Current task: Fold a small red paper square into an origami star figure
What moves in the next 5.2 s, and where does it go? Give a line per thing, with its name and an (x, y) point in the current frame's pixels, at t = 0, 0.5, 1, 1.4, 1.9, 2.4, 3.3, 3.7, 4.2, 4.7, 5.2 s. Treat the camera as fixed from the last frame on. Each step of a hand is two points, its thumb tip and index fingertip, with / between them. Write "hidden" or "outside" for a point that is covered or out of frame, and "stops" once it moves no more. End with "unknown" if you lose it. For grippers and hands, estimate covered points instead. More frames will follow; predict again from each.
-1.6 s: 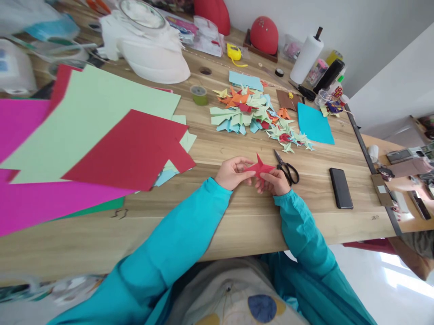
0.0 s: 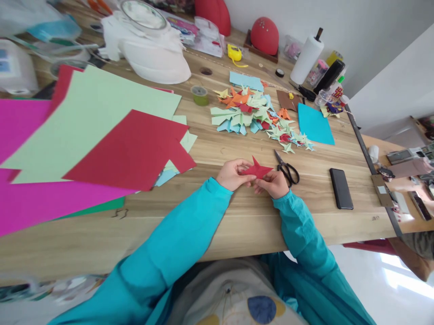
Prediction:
red origami star: (258, 169) (260, 168) (262, 168) (263, 161) (257, 177) (258, 172) (257, 167) (256, 162) (255, 165) stops
left hand: (261, 178)/(254, 168) (261, 176)/(255, 166) (258, 173)/(257, 164) (251, 162)/(255, 157) (258, 176)/(256, 163) (260, 174)/(254, 150) (261, 175)/(260, 175) (261, 174)/(259, 168) (257, 170)/(258, 165) (260, 173)/(257, 169) (259, 174)/(256, 170)
right hand: (253, 181)/(256, 184) (256, 178)/(257, 181) (259, 176)/(258, 180) (266, 167)/(266, 175) (261, 173)/(263, 179) (261, 172)/(262, 176) (260, 177)/(262, 173) (255, 179)/(260, 173) (258, 175)/(259, 173) (257, 174)/(263, 175) (258, 171)/(265, 175)

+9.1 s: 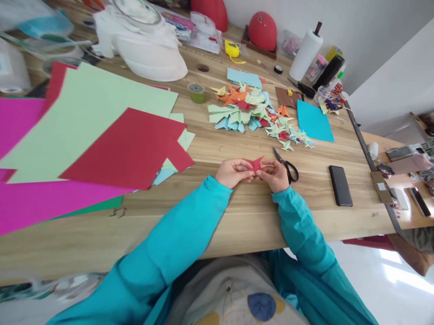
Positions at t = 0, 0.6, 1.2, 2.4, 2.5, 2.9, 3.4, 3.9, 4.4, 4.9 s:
left hand: (259, 174)/(252, 170) (258, 177)/(251, 171) (257, 177)/(252, 170) (254, 177)/(253, 168) (254, 176)/(253, 168) (256, 170)/(251, 167) (257, 171)/(251, 168) (257, 170)/(251, 167) (257, 170)/(254, 166) (253, 166)/(252, 160)
right hand: (256, 172)/(263, 165) (252, 179)/(260, 165) (255, 178)/(259, 165) (255, 175)/(259, 165) (255, 175)/(259, 165) (259, 172)/(259, 164) (256, 173)/(263, 168) (254, 175)/(259, 167) (254, 175)/(257, 171) (253, 177)/(256, 172)

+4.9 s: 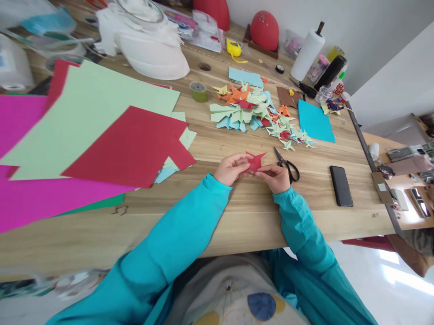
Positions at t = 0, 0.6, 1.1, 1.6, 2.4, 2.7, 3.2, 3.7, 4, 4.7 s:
left hand: (254, 165)/(253, 159) (260, 172)/(257, 169) (260, 171)/(258, 169) (259, 170)/(257, 169) (260, 168)/(253, 167) (259, 168)/(247, 167) (257, 166)/(254, 163) (261, 169)/(256, 166) stops
right hand: (254, 177)/(257, 171) (259, 173)/(261, 170) (260, 171)/(261, 170) (259, 170)/(261, 170) (261, 167)/(265, 169) stops

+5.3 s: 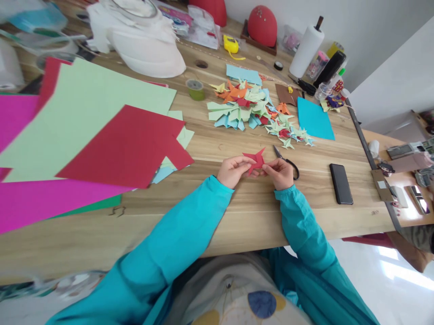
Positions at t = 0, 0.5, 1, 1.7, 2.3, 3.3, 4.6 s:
right hand: (262, 165)/(267, 168) (259, 167)/(265, 169) (260, 168)/(265, 169) (259, 170)/(265, 167) (256, 172)/(262, 164) (267, 163)/(263, 162) (267, 161)/(263, 167)

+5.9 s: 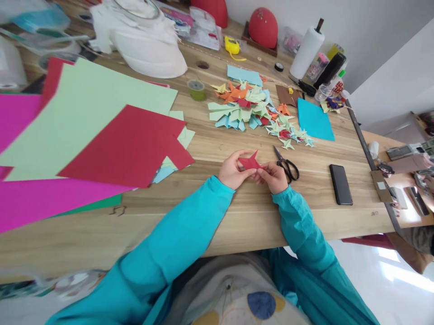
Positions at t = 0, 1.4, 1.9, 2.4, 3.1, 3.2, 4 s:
left hand: (259, 171)/(252, 153) (256, 168)/(255, 163) (258, 167)/(255, 163) (259, 171)/(259, 163) (259, 167)/(258, 164) (259, 167)/(258, 165) (257, 165)/(252, 165)
right hand: (258, 170)/(259, 171) (272, 161)/(270, 159) (260, 170)/(261, 161) (259, 172)/(259, 166) (259, 169)/(264, 162) (259, 168)/(264, 164) (259, 167)/(262, 174)

